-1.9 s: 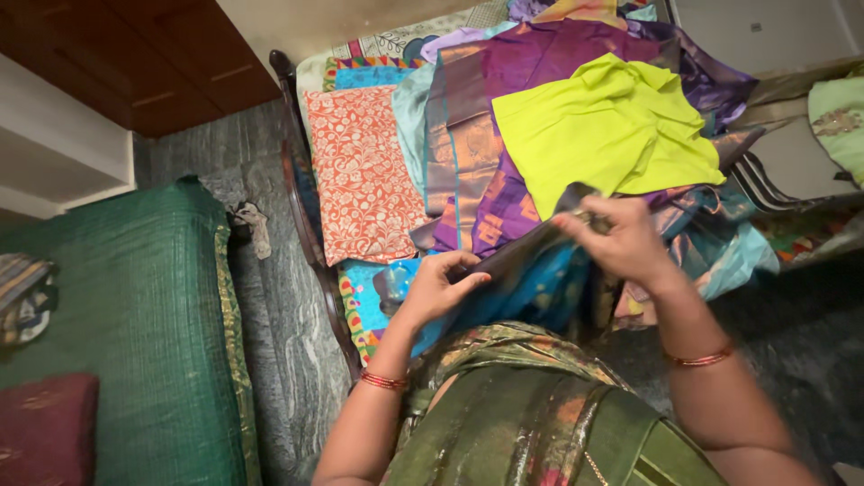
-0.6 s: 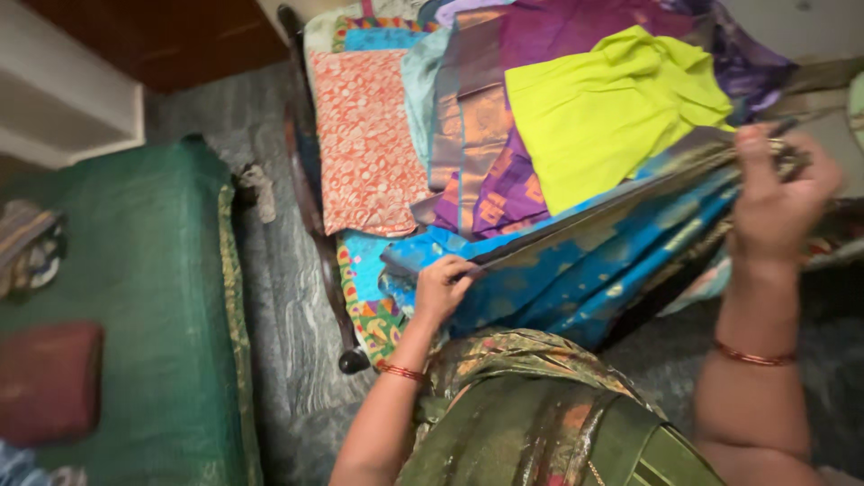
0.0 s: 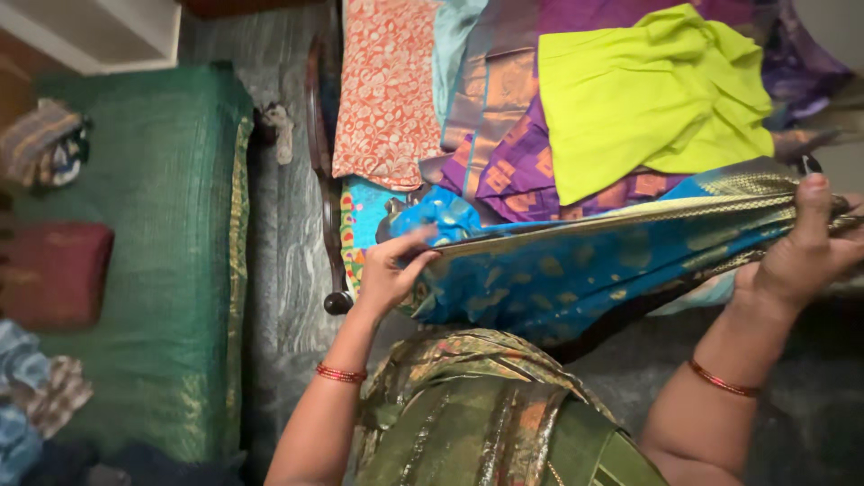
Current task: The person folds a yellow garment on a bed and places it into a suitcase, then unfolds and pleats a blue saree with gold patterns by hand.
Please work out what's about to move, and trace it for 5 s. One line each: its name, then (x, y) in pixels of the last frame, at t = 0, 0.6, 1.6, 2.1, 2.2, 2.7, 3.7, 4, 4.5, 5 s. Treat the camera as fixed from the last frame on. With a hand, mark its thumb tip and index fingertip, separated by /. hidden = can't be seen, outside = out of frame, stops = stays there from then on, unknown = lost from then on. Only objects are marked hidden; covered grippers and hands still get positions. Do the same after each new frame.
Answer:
blue saree with gold patterns: (581, 263) outside outside outside outside outside outside outside outside outside
left hand: (435, 255)/(435, 245) (386, 438)/(389, 437) outside outside outside outside outside outside/(550, 482) outside outside
right hand: (816, 186)/(829, 198) outside outside outside outside outside outside outside outside outside

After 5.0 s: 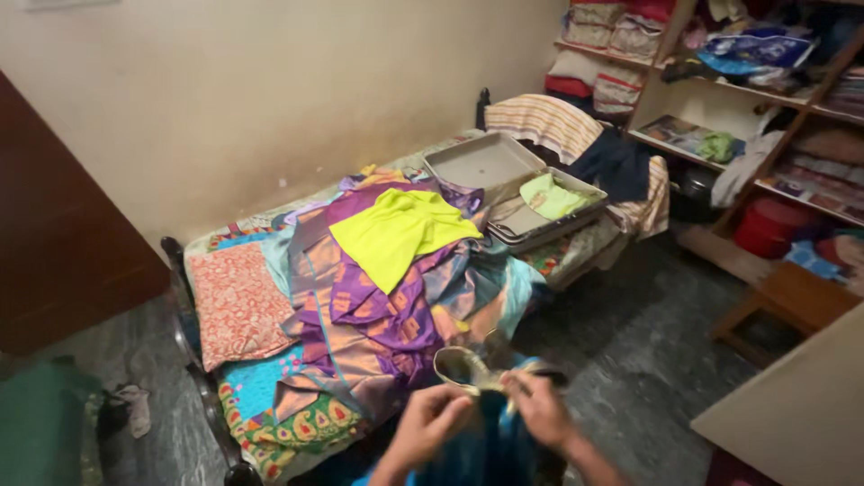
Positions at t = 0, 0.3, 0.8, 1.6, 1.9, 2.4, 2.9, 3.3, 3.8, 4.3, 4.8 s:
blue saree with gold patterns: (489, 425) (484, 455) (514, 424) (538, 377) (543, 387) (543, 403) (489, 387) (499, 387) (489, 401) (508, 392) (522, 355)
left hand: (463, 401)/(467, 405) (500, 406)/(502, 404) (470, 414)/(462, 420) (484, 428)/(482, 413) (500, 445)/(495, 439) (447, 400)/(447, 393) (390, 295)/(397, 289) (388, 337)/(389, 341) (496, 371)/(502, 376) (497, 386)/(491, 383) (472, 414)/(469, 403)
right hand: (510, 376)/(504, 382) (503, 398)/(493, 408) (565, 348)/(559, 347) (593, 289)/(580, 292) (605, 293)/(593, 295) (621, 303)/(609, 306) (624, 307)/(613, 315) (628, 297)/(615, 301) (508, 356)/(501, 363) (523, 355)/(517, 343) (551, 301)/(549, 291)

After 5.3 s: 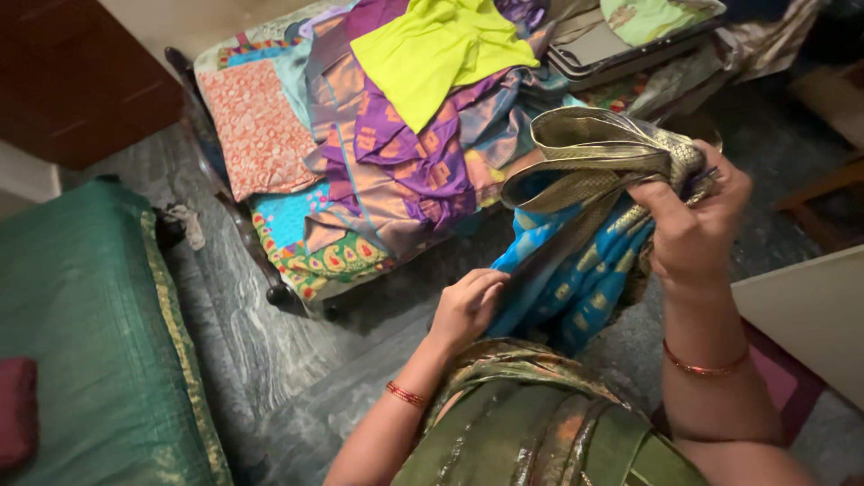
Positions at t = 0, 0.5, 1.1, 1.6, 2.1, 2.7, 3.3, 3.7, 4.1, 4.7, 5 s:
blue saree with gold patterns: (581, 243) (568, 256) (607, 269) (545, 261) (494, 294) (516, 272) (552, 252) (557, 252) (514, 276) (542, 275) (568, 273)
left hand: (499, 289)/(506, 278) (502, 300)/(501, 293) (486, 312)/(485, 310) (381, 192)/(381, 189) (519, 248)/(516, 244) (489, 317)/(476, 314) (481, 314)/(477, 308) (472, 293)/(474, 295) (466, 234)/(471, 234) (493, 316)/(489, 316) (485, 291)/(485, 291)
right hand: (640, 181)/(645, 163) (646, 195)/(655, 175) (722, 207)/(733, 194) (731, 214)/(739, 182) (533, 267)/(516, 232) (565, 227)/(554, 219) (606, 189)/(595, 171) (644, 189)/(636, 171) (605, 221)/(592, 219) (623, 224)/(618, 225) (647, 213)/(655, 212)

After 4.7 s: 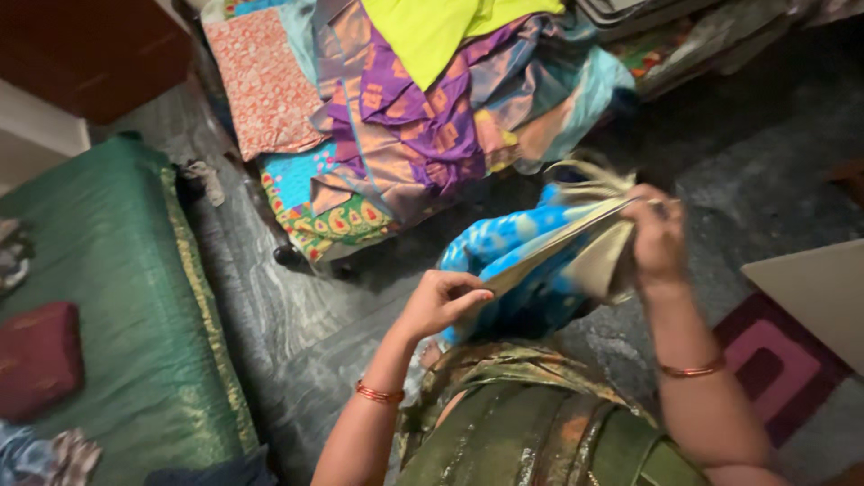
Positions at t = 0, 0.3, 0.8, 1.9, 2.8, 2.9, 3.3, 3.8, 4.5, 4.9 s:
blue saree with gold patterns: (540, 257) (567, 256) (548, 311) (411, 169) (241, 74) (270, 90) (277, 93) (262, 82) (236, 120) (238, 114)
left hand: (486, 295)/(484, 294) (480, 269)/(481, 268) (554, 276)/(551, 266) (273, 215)/(270, 207) (194, 168)/(201, 171) (239, 152)/(246, 156) (291, 91)/(293, 105) (268, 112)/(277, 121) (256, 174)/(267, 181) (259, 164)/(266, 164)
right hand: (632, 206)/(626, 207) (659, 196)/(667, 196) (554, 286)/(539, 263) (539, 91)/(541, 73) outside (246, 8)/outside (330, 84)/(322, 70) (273, 100)/(273, 97) (236, 166)/(234, 158) (258, 154)/(251, 145)

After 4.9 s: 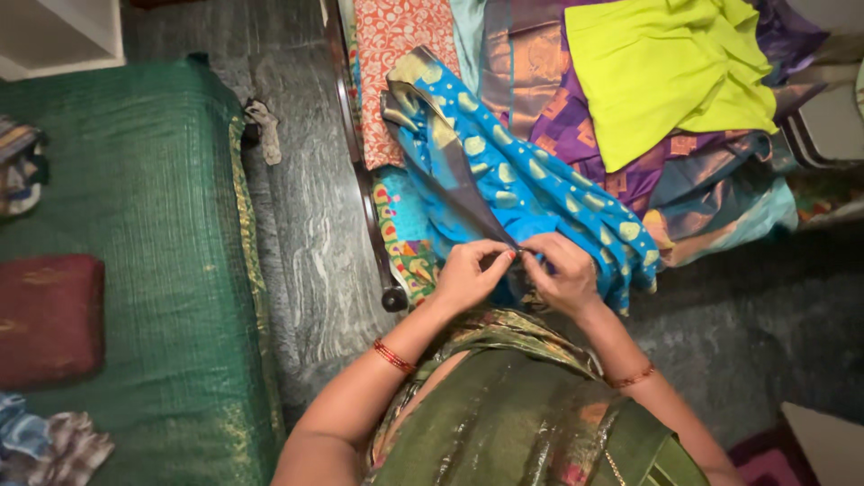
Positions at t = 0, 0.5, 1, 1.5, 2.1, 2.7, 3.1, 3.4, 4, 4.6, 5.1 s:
blue saree with gold patterns: (506, 189) (543, 211) (563, 213) (571, 223) (543, 186) (534, 205) (550, 224) (561, 231) (568, 238) (560, 232) (555, 229)
left hand: (507, 253)/(508, 249) (491, 231)/(500, 217) (531, 231)/(531, 199) (508, 236)/(514, 227) (482, 216)/(487, 209) (477, 221)/(482, 222) (509, 232)/(512, 230) (518, 241)/(529, 233) (507, 248)/(515, 243) (493, 241)/(501, 237) (516, 237)/(525, 234)
right hand: (525, 254)/(525, 245) (610, 303)/(595, 290) (710, 299)/(705, 285) (777, 273)/(777, 258) (759, 214)/(761, 213) (680, 347)/(677, 328) (681, 396)/(682, 377) (681, 410)/(679, 397) (667, 422)/(667, 405) (705, 398)/(700, 377) (698, 398)/(692, 378)

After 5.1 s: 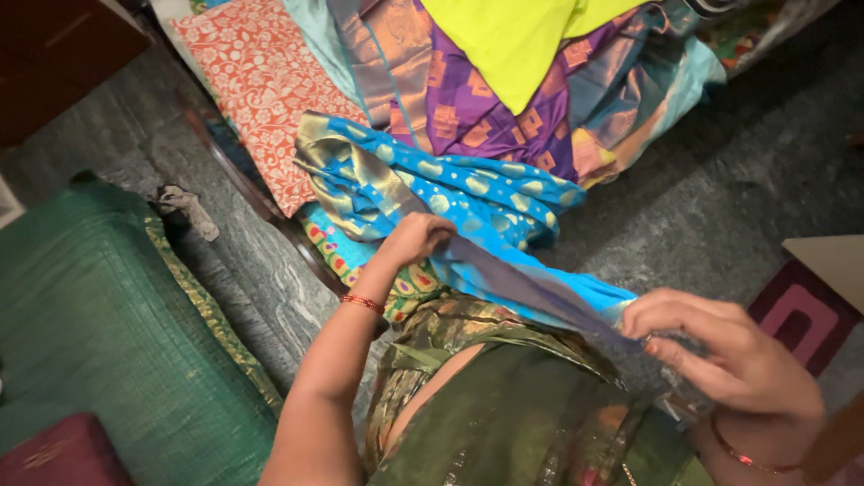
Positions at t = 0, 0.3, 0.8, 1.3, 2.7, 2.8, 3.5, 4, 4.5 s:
blue saree with gold patterns: (466, 223) (478, 217) (553, 233) (548, 308) outside outside outside outside outside
left hand: (447, 234)/(454, 226) (420, 226)/(438, 206) (392, 203)/(392, 197) (434, 355)/(433, 350) outside outside outside outside outside
right hand: (652, 349)/(637, 332) (705, 294)/(699, 278) (807, 166)/(809, 163) (770, 194)/(780, 194) outside outside outside outside (800, 481)/(803, 484)

